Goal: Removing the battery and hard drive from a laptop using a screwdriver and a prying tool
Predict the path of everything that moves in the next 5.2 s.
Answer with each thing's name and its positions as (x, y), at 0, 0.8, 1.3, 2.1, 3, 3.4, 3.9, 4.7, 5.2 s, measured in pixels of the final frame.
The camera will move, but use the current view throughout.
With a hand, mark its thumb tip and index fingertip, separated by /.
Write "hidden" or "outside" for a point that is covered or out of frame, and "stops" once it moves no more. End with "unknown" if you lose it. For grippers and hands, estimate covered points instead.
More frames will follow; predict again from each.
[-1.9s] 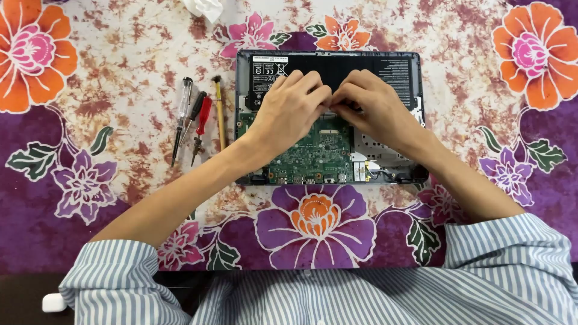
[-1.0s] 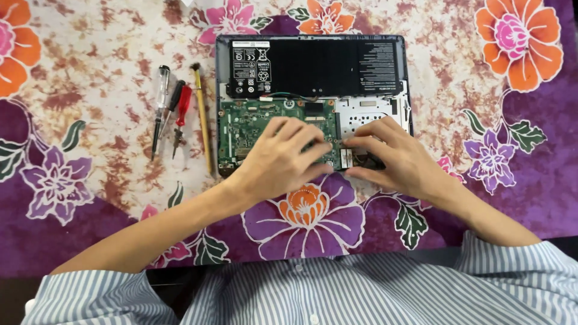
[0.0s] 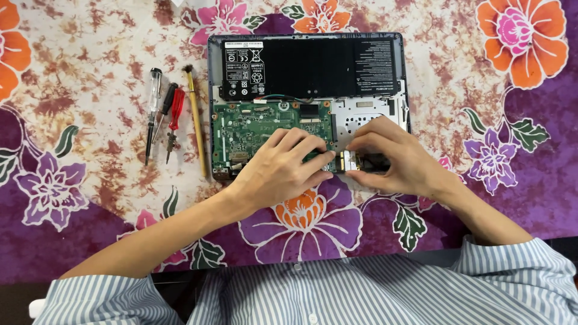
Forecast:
small wireless card with white label: (350, 161) (382, 141) (343, 148) stops
left hand: (331, 170)/(324, 158) (333, 171)/(325, 155) (258, 143)/(260, 139) (243, 162)/(232, 154) (239, 159)/(231, 158) (240, 160)/(230, 159) (240, 160)/(232, 163) (217, 114)/(227, 94) (243, 98)/(234, 56)
right hand: (346, 172)/(349, 148) (375, 156)/(377, 127) (364, 139)/(362, 118) (261, 171)/(259, 157) (248, 164)/(249, 157) (247, 165)/(250, 159) (248, 166)/(251, 160) (301, 108)/(295, 96) (366, 102)/(378, 52)

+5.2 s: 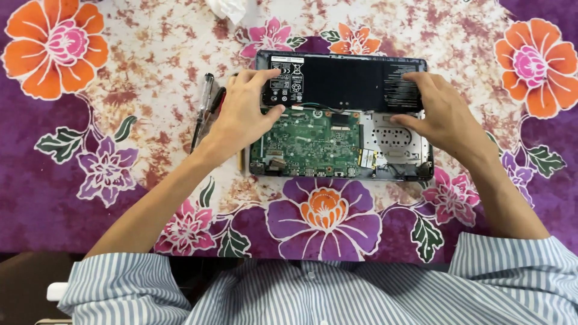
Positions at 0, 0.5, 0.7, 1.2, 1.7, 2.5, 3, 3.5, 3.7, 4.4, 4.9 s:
black laptop battery: (345, 83) (345, 83) (350, 80) (347, 72) (305, 89) (251, 84) (237, 74) (219, 69) (216, 79) (196, 68) (194, 68)
red-handled screwdriver: (213, 126) (213, 126) (213, 126) (213, 126) (213, 126) (213, 126) (213, 126) (213, 126) (213, 126) (209, 130) (221, 99)
clear-handled tester screwdriver: (202, 108) (202, 108) (202, 108) (202, 108) (202, 108) (202, 108) (202, 108) (202, 108) (196, 116) (178, 138) (198, 93)
small wooden-handled brush: (239, 157) (239, 157) (239, 157) (239, 157) (239, 157) (239, 157) (239, 157) (239, 157) (239, 157) (239, 157) (213, 144)
left hand: (281, 108)/(278, 72) (276, 89)/(273, 66) (272, 85)/(270, 61) (263, 76)/(261, 51) (226, 107)/(222, 97) (183, 109)/(176, 87) (171, 109)/(168, 90) (160, 105)/(148, 91) (160, 122)/(148, 103) (152, 121)/(140, 111) (150, 122)/(138, 111)
right hand: (392, 120)/(405, 77) (401, 107)/(419, 65) (415, 85)/(425, 47) (428, 61)/(427, 36) (381, 69)/(366, 60) (340, 70)/(329, 58) (326, 59)/(321, 50) (325, 69)/(316, 62) (323, 71)/(315, 66) (231, 110)/(203, 119) (226, 115)/(207, 119)

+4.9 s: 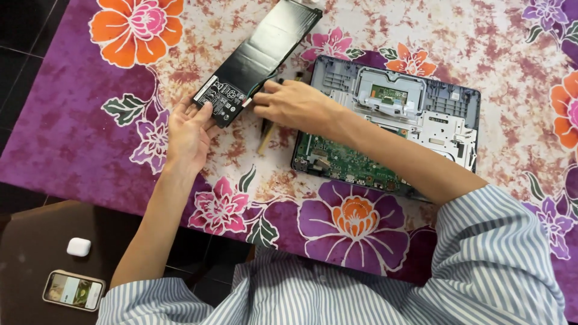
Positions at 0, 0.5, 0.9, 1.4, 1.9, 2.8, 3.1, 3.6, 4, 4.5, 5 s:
black laptop battery: (261, 60) (257, 59) (254, 96) (264, 100) (276, 103) (279, 99) (275, 101) (257, 89) (260, 91) (257, 89) (256, 88)
red-handled screwdriver: (285, 89) (301, 65) (311, 48) (312, 54) (306, 58) (296, 65) (296, 65) (296, 65) (296, 65) (296, 65) (298, 60)
clear-handled tester screwdriver: (270, 85) (290, 52) (305, 29) (304, 29) (307, 29) (307, 29) (307, 29) (297, 45) (303, 29) (295, 42) (296, 37)
small wooden-handled brush: (269, 134) (275, 85) hidden hidden hidden hidden (304, 70) stops
left hand: (209, 103)/(199, 91) (208, 112)/(196, 98) (218, 152)/(200, 138) (239, 161)/(217, 152) (245, 167)/(230, 141) (280, 158)/(266, 121) (275, 158)/(253, 120) (258, 156)/(232, 126) (260, 156)/(235, 130) (259, 155)/(231, 131) (259, 153)/(230, 130)
right hand: (279, 109)/(261, 110) (301, 68)/(288, 64) (313, 76)/(301, 69) (323, 85)/(300, 70) (370, 71)/(353, 65) (369, 98)/(363, 95) (339, 73)/(332, 76) (302, 51)/(306, 55) (299, 61)/(296, 59) (303, 60)/(302, 58) (305, 62)/(299, 59)

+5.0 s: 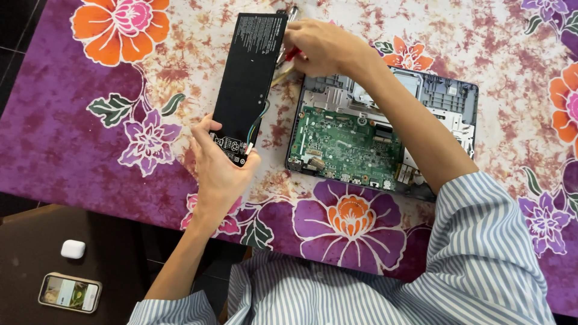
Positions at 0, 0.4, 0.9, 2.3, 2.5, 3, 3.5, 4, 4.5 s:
black laptop battery: (247, 86) (248, 87) (249, 89) (255, 110) stops
red-handled screwdriver: (291, 55) (301, 45) (304, 42) (318, 42) (317, 43) (314, 41) (328, 56) (348, 53) (388, 53)
clear-handled tester screwdriver: (287, 32) (296, 12) hidden hidden hidden hidden (324, 28) (320, 32) (334, 39)
black-handled screwdriver: hidden (292, 48) (296, 45) (309, 22) (310, 17) (299, 19) (306, 18) (302, 18) hidden
left hand: (251, 153)/(221, 130) (251, 154)/(222, 132) (254, 155)/(224, 133) (308, 11)/(303, 29) (308, 27)/(296, 27) (305, 16)/(302, 25) (305, 29)/(290, 20) (301, 8)/(306, 5) (302, 27)/(307, 22)
right hand: (298, 58)/(292, 55) (298, 57)/(297, 27) (304, 46)/(308, 36) (324, 50)/(306, 37) (299, 48)/(290, 29) (323, 34)/(311, 33) (329, 59)/(326, 56) (344, 58)/(339, 52) (390, 58)/(391, 55)

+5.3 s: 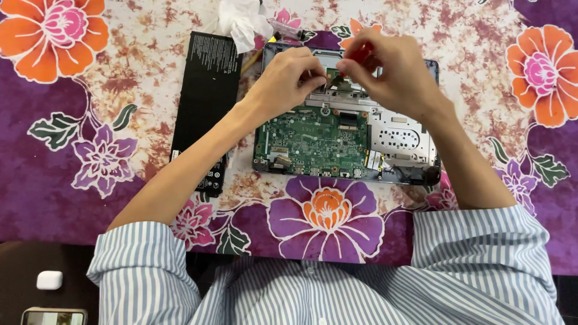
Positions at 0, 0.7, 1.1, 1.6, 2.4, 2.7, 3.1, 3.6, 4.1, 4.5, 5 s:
red-handled screwdriver: (352, 66) (344, 64) (340, 55) (346, 55) (340, 61) (341, 56) (339, 53) (339, 53) (341, 50) (344, 48) (338, 54)
left hand: (324, 81)/(320, 82) (322, 78)/(321, 78) (321, 79)/(321, 79) (341, 84)/(343, 33) (346, 73)/(352, 58) (348, 68)/(344, 54) (348, 65)/(328, 60) (340, 69)/(337, 58) stops
right hand: (338, 67)/(346, 58) (331, 68)/(338, 64) (331, 66)/(334, 64) (342, 70)/(336, 74) (340, 53)/(340, 52) (346, 48)/(335, 47) (333, 56)/(344, 49) (341, 55)/(333, 50) (334, 57)/(338, 45) (337, 53)/(340, 44) (341, 45)/(336, 45)

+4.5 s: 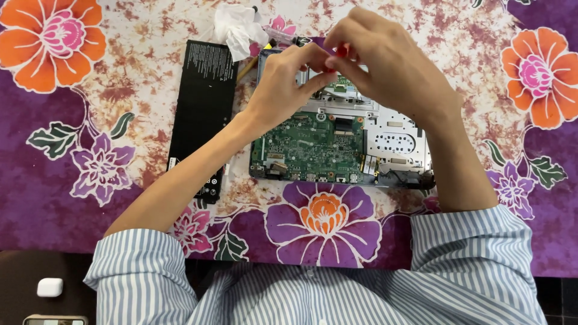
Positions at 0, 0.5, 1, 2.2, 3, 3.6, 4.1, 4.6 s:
red-handled screwdriver: (338, 56) (332, 62) (335, 59) (335, 58) (338, 57) (336, 63) (337, 63) (357, 43)
right hand: (331, 60)/(334, 52) (335, 53)/(330, 53) (334, 58)/(327, 55) (335, 63)/(332, 57) (324, 64)/(336, 55) (338, 64)/(332, 62) (342, 59)/(338, 57) (367, 37)/(365, 27)

